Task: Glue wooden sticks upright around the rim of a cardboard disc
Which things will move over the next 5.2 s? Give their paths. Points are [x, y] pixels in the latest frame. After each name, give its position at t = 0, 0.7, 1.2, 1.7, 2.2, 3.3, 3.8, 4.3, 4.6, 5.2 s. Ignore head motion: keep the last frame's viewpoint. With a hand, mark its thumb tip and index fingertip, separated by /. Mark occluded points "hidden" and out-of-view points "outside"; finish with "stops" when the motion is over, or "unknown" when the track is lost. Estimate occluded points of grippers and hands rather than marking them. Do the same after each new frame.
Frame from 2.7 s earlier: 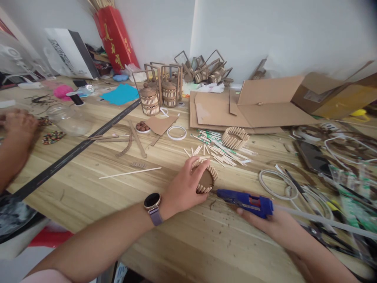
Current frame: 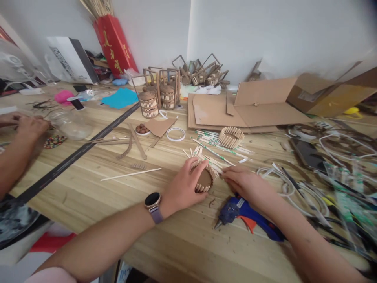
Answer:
blue hot glue gun: [242, 209] [242, 209] [242, 209] [242, 209] [242, 209] [242, 209] [241, 208] [249, 194] [262, 190] [246, 199]
short wooden stick: hidden hidden [228, 175] [216, 186] [211, 189] hidden hidden hidden hidden hidden
right hand: [228, 177]/[220, 180] [232, 172]/[228, 172] [231, 174]/[225, 178] [222, 185]/[213, 190] [217, 185]/[208, 185] [220, 188]/[219, 189] [247, 219]/[255, 219] [256, 204]/[260, 204] [248, 202]/[251, 205] [235, 206]/[233, 202]

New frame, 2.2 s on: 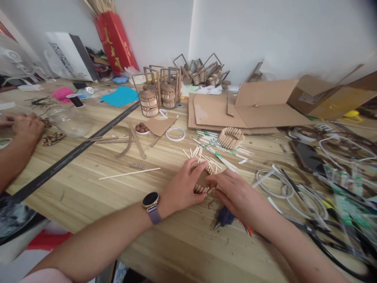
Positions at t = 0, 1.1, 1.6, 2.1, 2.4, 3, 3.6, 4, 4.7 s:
blue hot glue gun: [230, 214] [230, 214] [240, 209] [248, 196] [262, 192] [246, 201] stops
right hand: [217, 186]/[207, 186] [219, 189]/[218, 190] [246, 220]/[253, 221] [256, 205]/[259, 206] [248, 204]/[250, 207] [234, 207]/[232, 203] [232, 205]/[231, 202] [231, 204]/[230, 201] [232, 202]/[230, 198]

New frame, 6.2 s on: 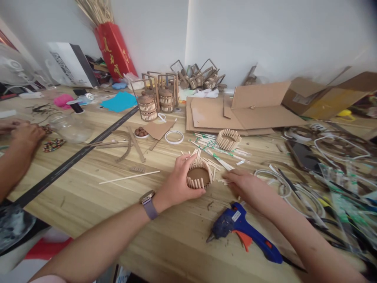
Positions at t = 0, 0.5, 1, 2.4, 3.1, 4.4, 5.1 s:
blue hot glue gun: [237, 221] [237, 221] [237, 221] [237, 221] [236, 221] [259, 200] [254, 204]
cardboard disc rimmed with upright sticks: [199, 175] [201, 179] stops
short wooden stick: [223, 180] [221, 180] [208, 191] [209, 194] hidden hidden hidden
left hand: [203, 191]/[199, 154] [202, 195]/[204, 160] [204, 197]/[208, 164] [207, 203]/[210, 165] [205, 197]/[209, 164] stops
right hand: [233, 182]/[225, 183] [227, 181]/[222, 184] [214, 190]/[207, 193] [213, 190]/[208, 186] [242, 229]/[247, 227] [241, 208]/[241, 207] [238, 209]/[233, 205]

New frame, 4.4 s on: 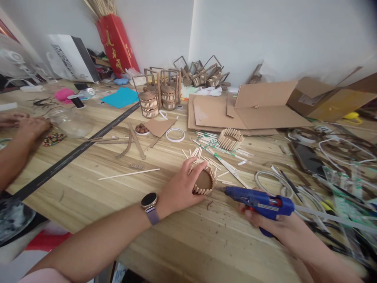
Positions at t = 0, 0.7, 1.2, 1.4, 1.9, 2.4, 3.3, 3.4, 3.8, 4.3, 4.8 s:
blue hot glue gun: [260, 201] [254, 205] [249, 207] [247, 207] [245, 206] [244, 207] [244, 207] [244, 207] [252, 202] [245, 236] [246, 238]
right hand: [241, 209]/[242, 208] [238, 210]/[233, 206] [234, 212]/[238, 216] [232, 211]/[236, 215] [230, 209]/[233, 214] [230, 208]/[233, 214] [230, 210]/[231, 211] [230, 209]/[231, 211] [235, 204]/[233, 203] [238, 228]/[246, 244] [248, 198]/[243, 201]

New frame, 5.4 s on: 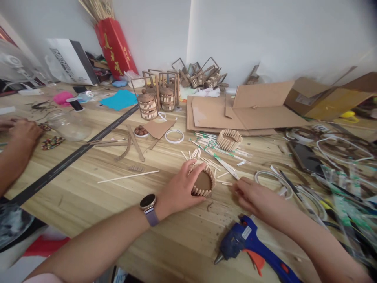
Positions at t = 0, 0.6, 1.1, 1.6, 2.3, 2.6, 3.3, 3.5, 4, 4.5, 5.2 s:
blue hot glue gun: [246, 238] [246, 238] [246, 238] [246, 238] [246, 238] [255, 227] [273, 204] [266, 202] [251, 212] stops
short wooden stick: [233, 189] [215, 195] [212, 196] [212, 196] hidden hidden hidden hidden hidden hidden hidden
left hand: [204, 199]/[207, 164] [205, 202]/[209, 165] [206, 203]/[210, 166] [209, 204]/[212, 166] [205, 202]/[209, 165] [209, 205]/[208, 163] [206, 200]/[208, 163] [206, 199]/[208, 164] stops
right hand: [238, 193]/[235, 197] [218, 193]/[216, 198] [217, 191]/[213, 195] [217, 190]/[215, 195] [245, 218]/[255, 228] unknown

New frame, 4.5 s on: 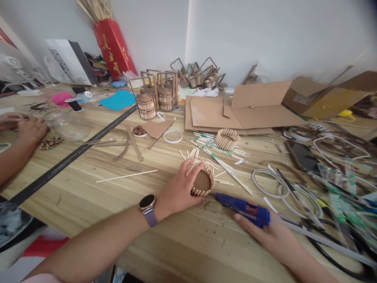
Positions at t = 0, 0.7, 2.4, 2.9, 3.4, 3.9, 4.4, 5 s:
blue hot glue gun: [245, 209] [244, 209] [241, 221] stops
short wooden stick: hidden hidden [223, 182] [219, 180] [227, 189] [213, 196] [210, 196] [208, 193]
right hand: [234, 213]/[231, 211] [234, 212]/[234, 212] [245, 200]/[253, 210] [227, 181]/[220, 185] [230, 189]/[230, 194] [218, 193]/[215, 199] [215, 191]/[214, 197] [215, 190]/[210, 190]

